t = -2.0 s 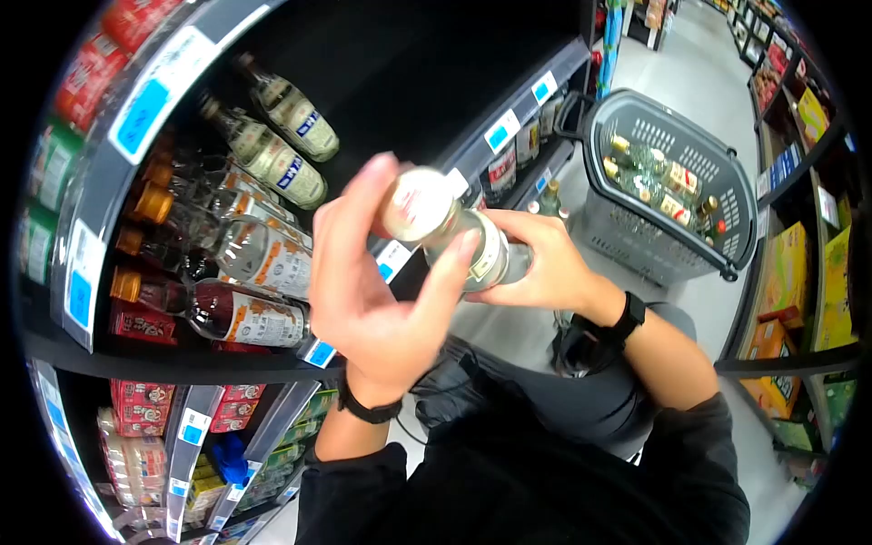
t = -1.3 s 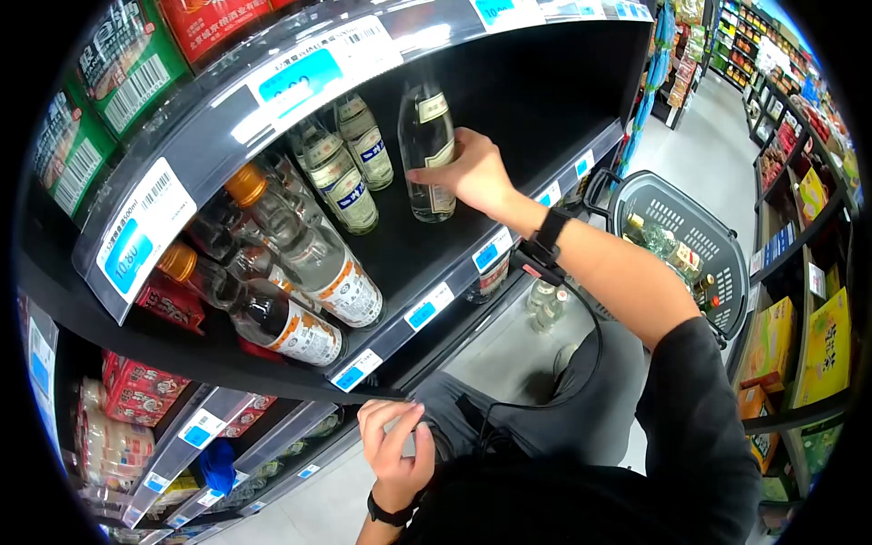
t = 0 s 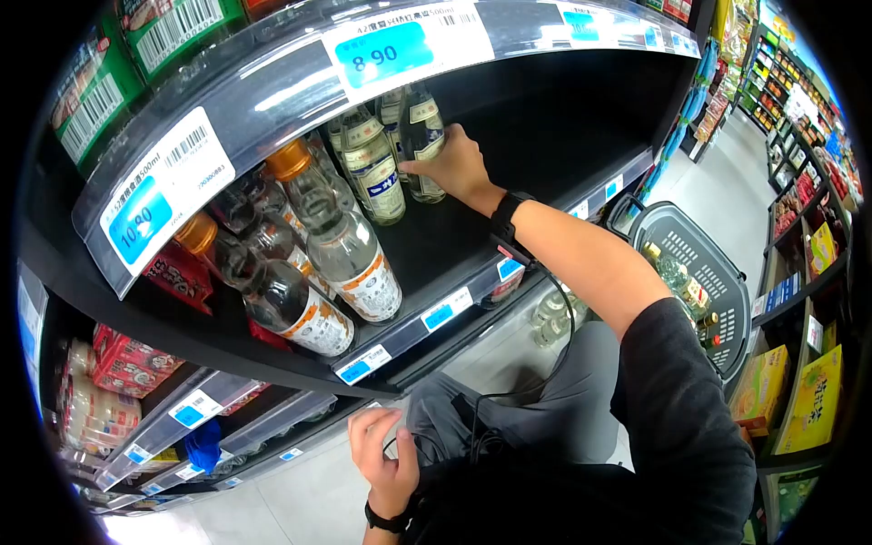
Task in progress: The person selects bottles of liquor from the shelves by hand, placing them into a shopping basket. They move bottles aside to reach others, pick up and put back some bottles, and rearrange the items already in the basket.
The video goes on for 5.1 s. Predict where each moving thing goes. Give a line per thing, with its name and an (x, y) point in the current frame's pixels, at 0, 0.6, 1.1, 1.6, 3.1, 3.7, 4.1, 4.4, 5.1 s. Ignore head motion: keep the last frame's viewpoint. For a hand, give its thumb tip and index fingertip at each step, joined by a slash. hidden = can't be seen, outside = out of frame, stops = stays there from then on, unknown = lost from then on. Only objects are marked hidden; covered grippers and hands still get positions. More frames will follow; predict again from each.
clear liquor bottle with cream and blue label: hidden hidden hidden (570, 322) (624, 283) (570, 188) (449, 177) (400, 177) (381, 173)
left hand: (404, 426)/(397, 412) (408, 422)/(403, 409) (467, 389)/(467, 376) (556, 317)/(553, 302) (628, 216)/(603, 219) (623, 165)/(602, 110) (510, 376)/(514, 352) (474, 381)/(473, 363) (467, 372)/(467, 357)
right hand: (405, 167)/(441, 139) (412, 170)/(434, 137) (554, 172)/(561, 161) (685, 242)/(678, 242) (577, 333)/(591, 266) (511, 253)/(536, 204) (441, 227)/(455, 192) (406, 225)/(420, 190) (392, 221)/(411, 179)

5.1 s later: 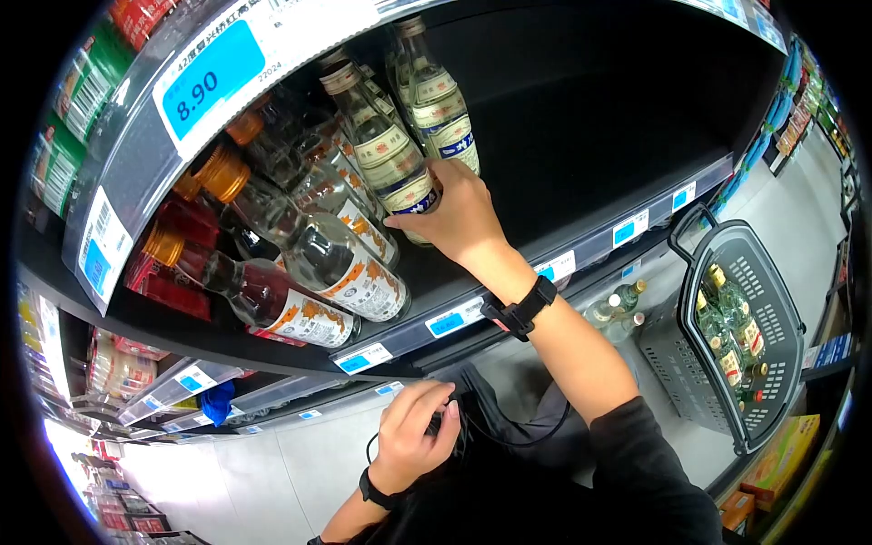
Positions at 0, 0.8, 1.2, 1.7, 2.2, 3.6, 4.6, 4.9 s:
clear liquor bottle with cream and blue label: (391, 161) (391, 180) stops
clear liquor bottle with cream and blue label: (606, 314) (606, 314) (606, 314) (605, 315) (612, 358) (490, 148) (458, 134) (458, 136)
left hand: (449, 400)/(449, 385) (564, 343)/(562, 339) (602, 305)/(602, 285) (611, 313)/(609, 301) (619, 336)/(613, 319) (482, 424)/(480, 403) (464, 396)/(462, 376) (464, 399)/(462, 380)
right hand: (396, 217)/(425, 168) (710, 220)/(690, 221) (751, 284)/(729, 293) (749, 291)/(729, 303) (677, 329)/(677, 327) (471, 207)/(505, 161) (447, 187)/(480, 145) (446, 189)/(481, 142)

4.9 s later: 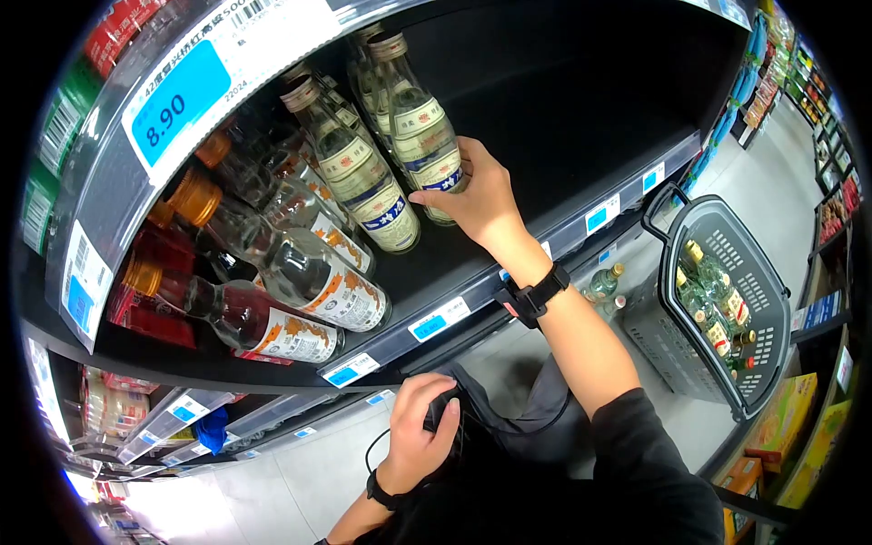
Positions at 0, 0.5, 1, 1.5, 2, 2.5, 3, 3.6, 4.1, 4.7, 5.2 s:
clear liquor bottle with cream and blue label: (604, 313) (604, 313) (604, 313) (604, 316) (593, 351) (548, 379) (547, 343) (504, 191) (437, 182) (377, 196) (366, 205)
left hand: (456, 399)/(452, 380) (518, 367)/(522, 355) (609, 306)/(609, 293) (618, 316)/(618, 303) (598, 329)/(601, 314) (466, 328)/(558, 243) (579, 239)/(576, 124) (464, 440)/(458, 410) (443, 423)/(440, 401) (437, 414)/(434, 393) (442, 410)/(441, 390)
right hand: (416, 193)/(447, 144) (641, 168)/(633, 161) (754, 270)/(738, 268) (768, 286)/(751, 288) (680, 297)/(672, 301) (596, 396)/(581, 347) (534, 424)/(532, 349) (471, 254)/(482, 209) (419, 242)/(433, 200) (397, 269)/(412, 214) (390, 276)/(408, 213)

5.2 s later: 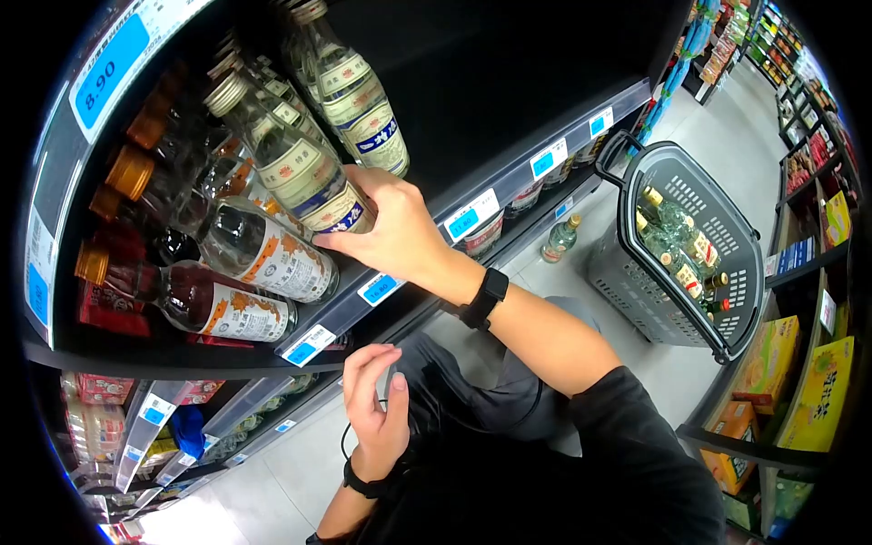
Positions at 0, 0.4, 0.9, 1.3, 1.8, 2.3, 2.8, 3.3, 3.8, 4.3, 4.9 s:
clear liquor bottle with cream and blue label: (297, 166) (302, 171) (306, 174) (314, 187) (325, 204) stops
gray plastic shopping basket: (679, 249) (679, 249) (679, 249) (679, 249) (679, 249) (679, 249) (679, 245) (680, 250) (685, 249) (698, 248) (704, 255)
left hand: (400, 372)/(395, 351) (403, 372)/(400, 351) (400, 372)/(397, 352) (368, 359)/(361, 335) (375, 333)/(346, 300) (365, 331)/(338, 296) (365, 332)/(335, 295) (369, 337)/(335, 289) (359, 334)/(338, 285) (359, 318)/(329, 290) (648, 198)/(643, 185)
right hand: (326, 235)/(339, 169) (325, 244)/(336, 173) (335, 246)/(349, 166) (351, 246)/(362, 178) (411, 379)/(427, 367) (621, 412)/(626, 407) (680, 302)/(693, 270) (662, 297)/(668, 267) (661, 301)/(667, 269) (673, 303)/(683, 271) (728, 245)/(724, 237)

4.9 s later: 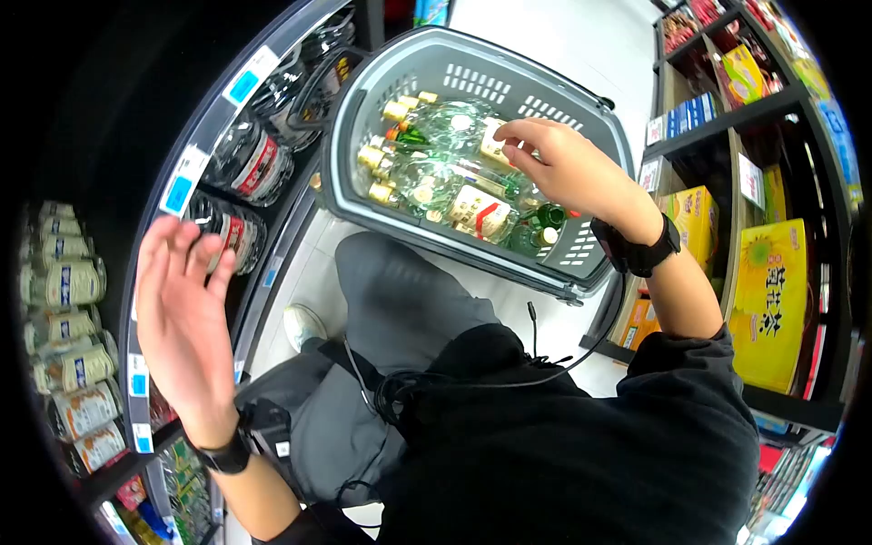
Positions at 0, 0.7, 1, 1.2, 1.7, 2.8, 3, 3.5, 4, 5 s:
gold-capped liquor bottle with cream and red label: hidden (328, 202) (337, 199) (339, 198) hidden (102, 211) (112, 186) (161, 154) (109, 159) (66, 169)
left hand: (152, 259)/(175, 215) (92, 293)/(100, 260) (82, 311)/(88, 279) (88, 309)/(94, 288) (111, 285)/(117, 274) (97, 377)/(138, 241) (111, 350)/(150, 226) (134, 280)/(174, 209) (95, 258)/(135, 198) (98, 303)/(105, 275)
right hand: (509, 148)/(502, 136) (304, 187)/(306, 181) (317, 186)/(320, 180) (313, 189)/(316, 183) (319, 208)/(321, 202) unknown

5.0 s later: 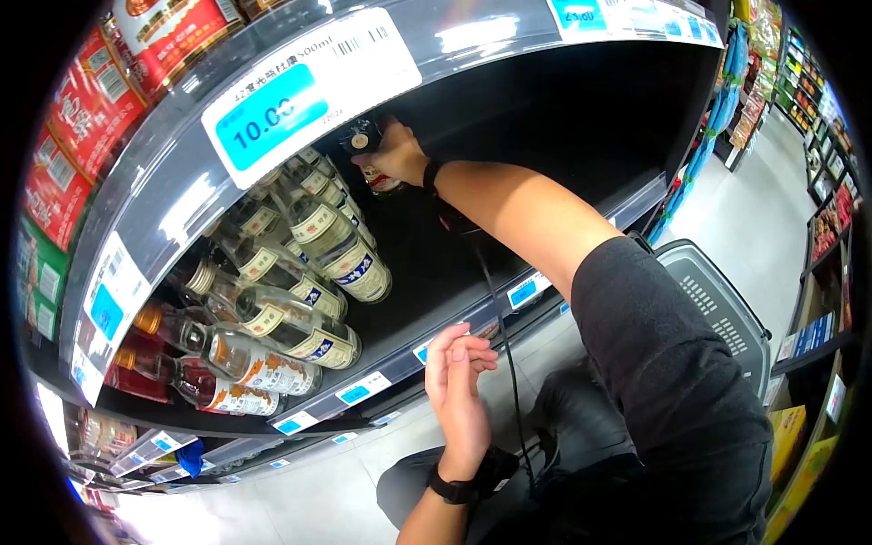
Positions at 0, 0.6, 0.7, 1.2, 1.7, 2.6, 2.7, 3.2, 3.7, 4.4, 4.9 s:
gold-capped liquor bottle with cream and red label: (688, 337) (688, 337) (688, 337) (688, 337) (688, 337) (688, 337) (688, 337) (688, 337) (688, 337) (686, 334) (711, 318)
left hand: (460, 342)/(469, 322) (479, 334)/(492, 324) (479, 336)/(493, 326) (490, 339)/(505, 330) (527, 329)/(541, 321) (567, 328)/(576, 321) (569, 329)/(577, 321) (577, 333)/(583, 330) (576, 336)/(582, 332) (577, 336)/(584, 333) (590, 336)/(595, 332)
right hand: (355, 160)/(380, 128) (342, 163)/(359, 128) (342, 163)/(360, 130) (341, 163)/(361, 121) (536, 205)/(529, 206) (676, 347)/(692, 314) (669, 353)/(682, 320) (638, 375)/(651, 341) (664, 353)/(673, 322) (673, 352)/(686, 314) (700, 330)/(720, 289)

